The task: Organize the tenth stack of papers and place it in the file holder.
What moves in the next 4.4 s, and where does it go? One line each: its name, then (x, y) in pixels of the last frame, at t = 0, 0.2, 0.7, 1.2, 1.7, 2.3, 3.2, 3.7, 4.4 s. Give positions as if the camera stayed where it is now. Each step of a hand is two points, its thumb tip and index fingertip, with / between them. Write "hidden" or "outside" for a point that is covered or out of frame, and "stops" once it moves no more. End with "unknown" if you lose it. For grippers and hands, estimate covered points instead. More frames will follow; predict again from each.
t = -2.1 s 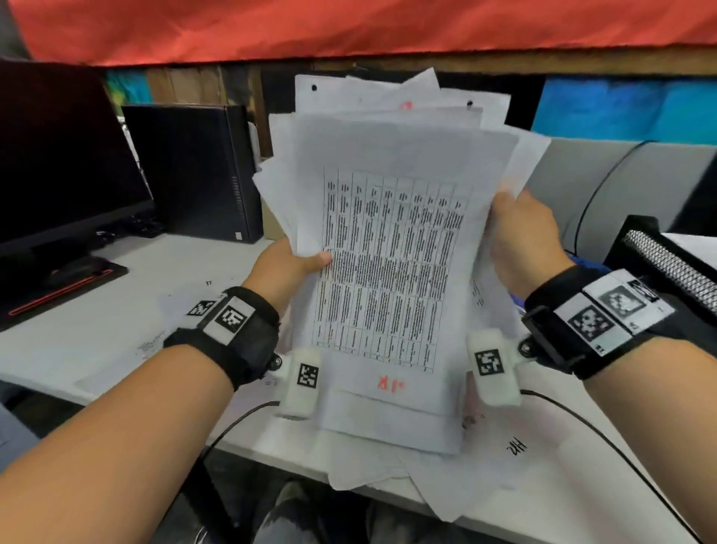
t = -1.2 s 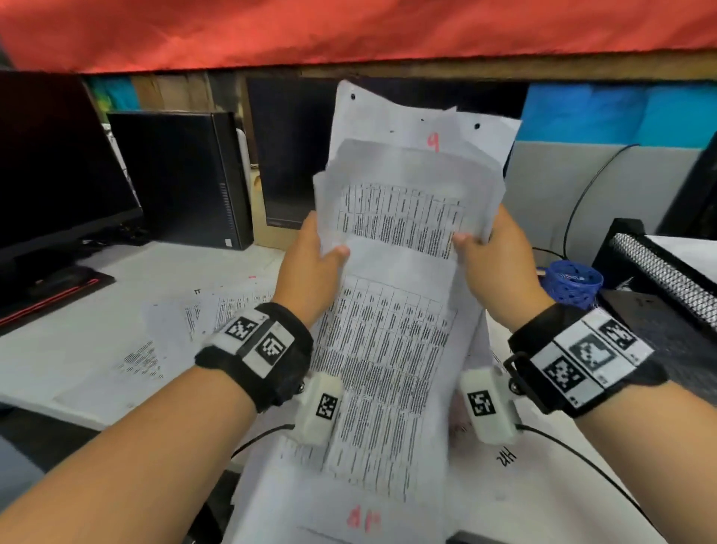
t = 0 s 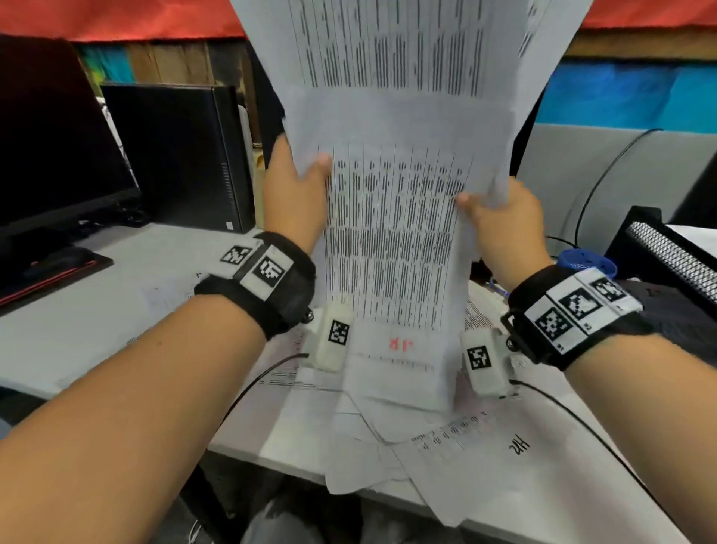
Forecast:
paper stack with red lettering: (398, 202) (406, 160) (403, 186) (416, 146) (390, 223) (396, 215) (396, 215) (435, 249) (447, 256)
left hand: (321, 152)/(304, 125) (323, 121)/(301, 99) (328, 155)/(319, 141) (323, 168)/(325, 145) (337, 209)/(313, 190) (337, 193)/(330, 177) (333, 212)/(330, 201) (362, 234)/(358, 218) (380, 264)/(379, 252)
right hand: (461, 191)/(463, 185) (475, 173)/(478, 146) (461, 185)/(458, 177) (488, 137)/(483, 128) (428, 208)/(436, 195) (473, 103)/(466, 112) (451, 200)/(464, 181) (514, 256)/(523, 243) (508, 284)/(510, 267)

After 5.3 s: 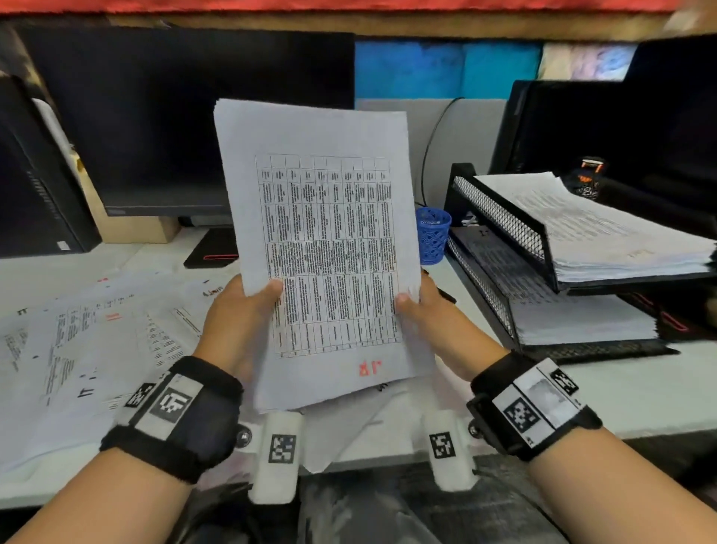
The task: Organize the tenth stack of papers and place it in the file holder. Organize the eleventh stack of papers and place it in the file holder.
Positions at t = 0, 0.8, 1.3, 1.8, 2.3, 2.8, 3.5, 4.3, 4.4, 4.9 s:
paper stack with red lettering: (328, 256) hidden hidden hidden hidden (382, 223) stops
paper stack marked IT: (213, 297) (213, 297) (213, 297) (213, 297) (213, 297) (213, 297) (270, 314) (223, 310) (218, 306) (223, 338)

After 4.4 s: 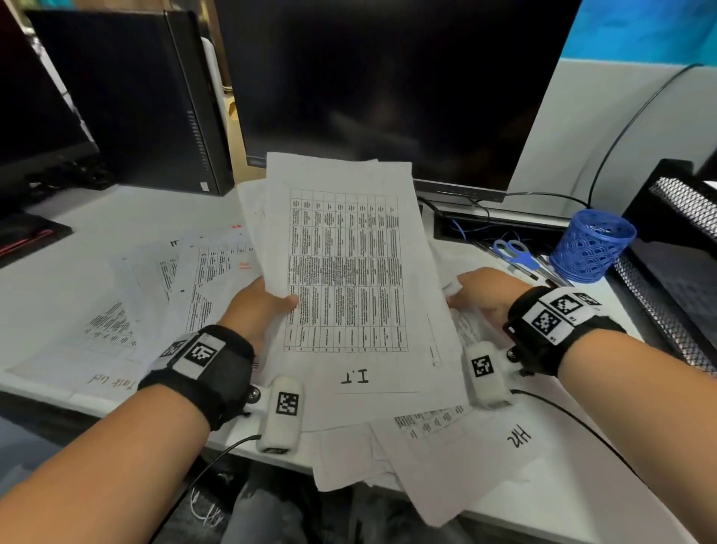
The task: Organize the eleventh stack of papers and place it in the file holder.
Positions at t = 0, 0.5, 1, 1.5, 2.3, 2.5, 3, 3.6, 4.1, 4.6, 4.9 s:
paper stack marked IT: (350, 286) (349, 321) (337, 267) (370, 293) (352, 256) (331, 249) (347, 279) (375, 318) (356, 300) (358, 206) (377, 198)
left hand: (296, 299)/(288, 280) (285, 295)/(289, 292) (246, 246)/(256, 243) (320, 247)/(317, 238) (275, 216)/(279, 219) (238, 215)/(229, 195) (264, 231)/(271, 219) (336, 262)/(340, 236) (321, 235)/(320, 240) (278, 178)/(274, 177) (298, 208)/(307, 199)
right hand: (445, 301)/(450, 300) (429, 272)/(444, 279) (473, 256)/(467, 246) (486, 237)/(480, 239) (467, 280)/(464, 266) (493, 263)/(487, 252) (475, 244)/(470, 237) (467, 261)/(458, 257) (467, 255)/(458, 244) (494, 231)/(481, 211) (463, 248)/(450, 212)

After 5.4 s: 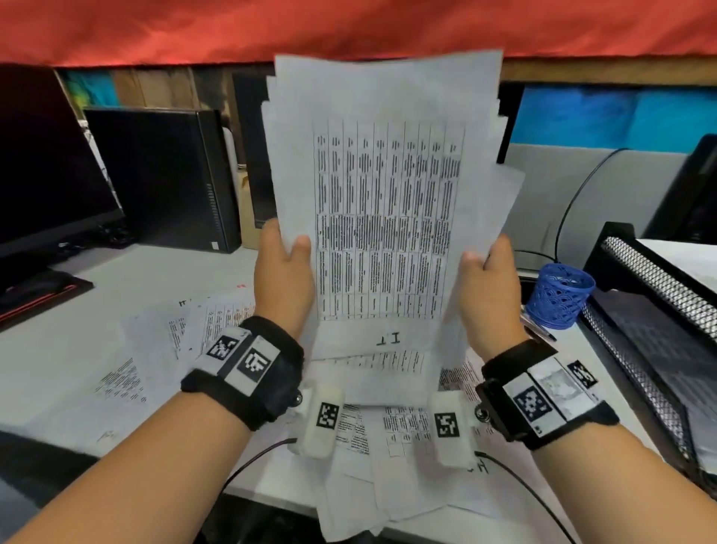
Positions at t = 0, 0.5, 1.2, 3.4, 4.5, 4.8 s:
paper stack marked IT: (387, 230) (377, 259) (383, 262) hidden hidden hidden
left hand: (300, 233)/(295, 216) (332, 260)/(303, 234) (312, 258)/(315, 242) unknown
right hand: (472, 249)/(469, 237) (452, 204)/(497, 147) (452, 210)/(467, 187) unknown

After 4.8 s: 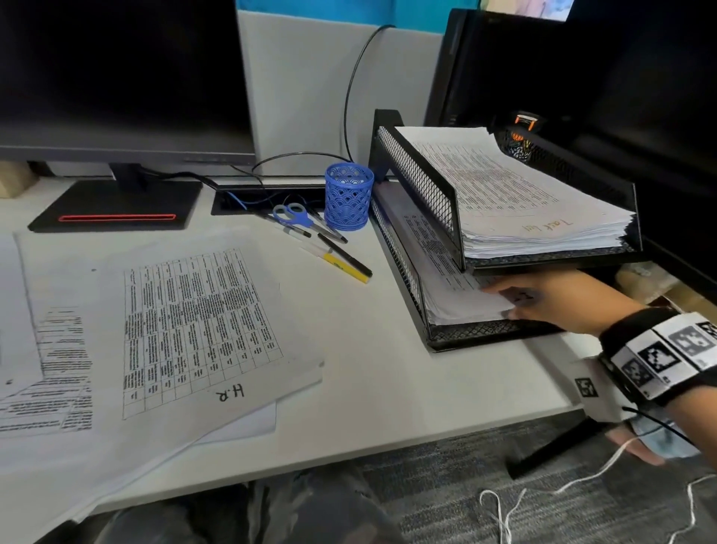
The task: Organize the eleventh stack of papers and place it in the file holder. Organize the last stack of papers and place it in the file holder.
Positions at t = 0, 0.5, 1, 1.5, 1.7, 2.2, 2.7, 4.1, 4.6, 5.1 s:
paper stack marked HR in black: (190, 331) (190, 331) (190, 331) (163, 338) (165, 343) (200, 325) (160, 281) outside outside outside

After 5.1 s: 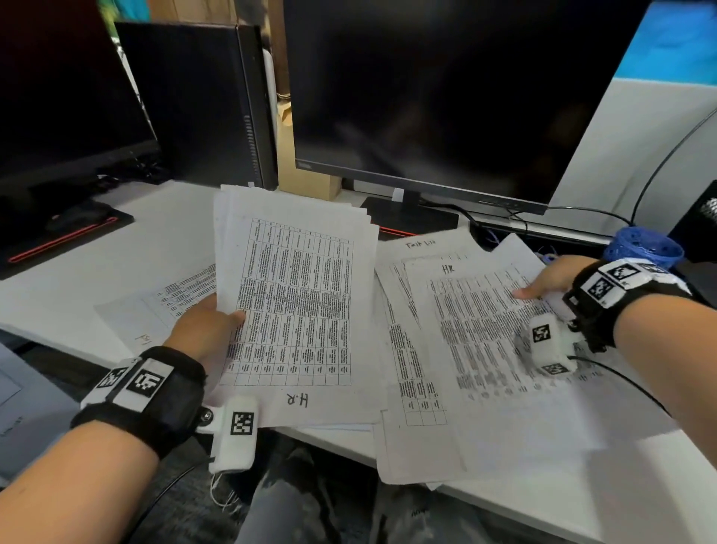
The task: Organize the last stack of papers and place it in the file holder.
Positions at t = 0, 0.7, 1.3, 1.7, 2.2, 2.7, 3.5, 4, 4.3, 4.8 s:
paper stack marked HR in black: (297, 305) (297, 314) (289, 299) (398, 255) (417, 221) (434, 206) (296, 244) (267, 325) (321, 340) (340, 328)
left hand: (242, 304)/(250, 301) (243, 310)/(247, 307) (235, 302)/(242, 293) (274, 270)/(279, 245) (332, 193)/(339, 189) (373, 201)/(348, 161) (242, 233)/(239, 237) (231, 290)/(212, 298) (272, 304)/(261, 304) (284, 307)/(274, 314)
right hand: (502, 312)/(534, 288) (430, 318)/(453, 316) (529, 265)/(540, 254) (513, 234)/(501, 214) (492, 192)/(491, 170) (505, 181)/(531, 155) (423, 300)/(435, 292) (425, 336)/(440, 330) (461, 327)/(470, 317) (455, 327)/(456, 330)

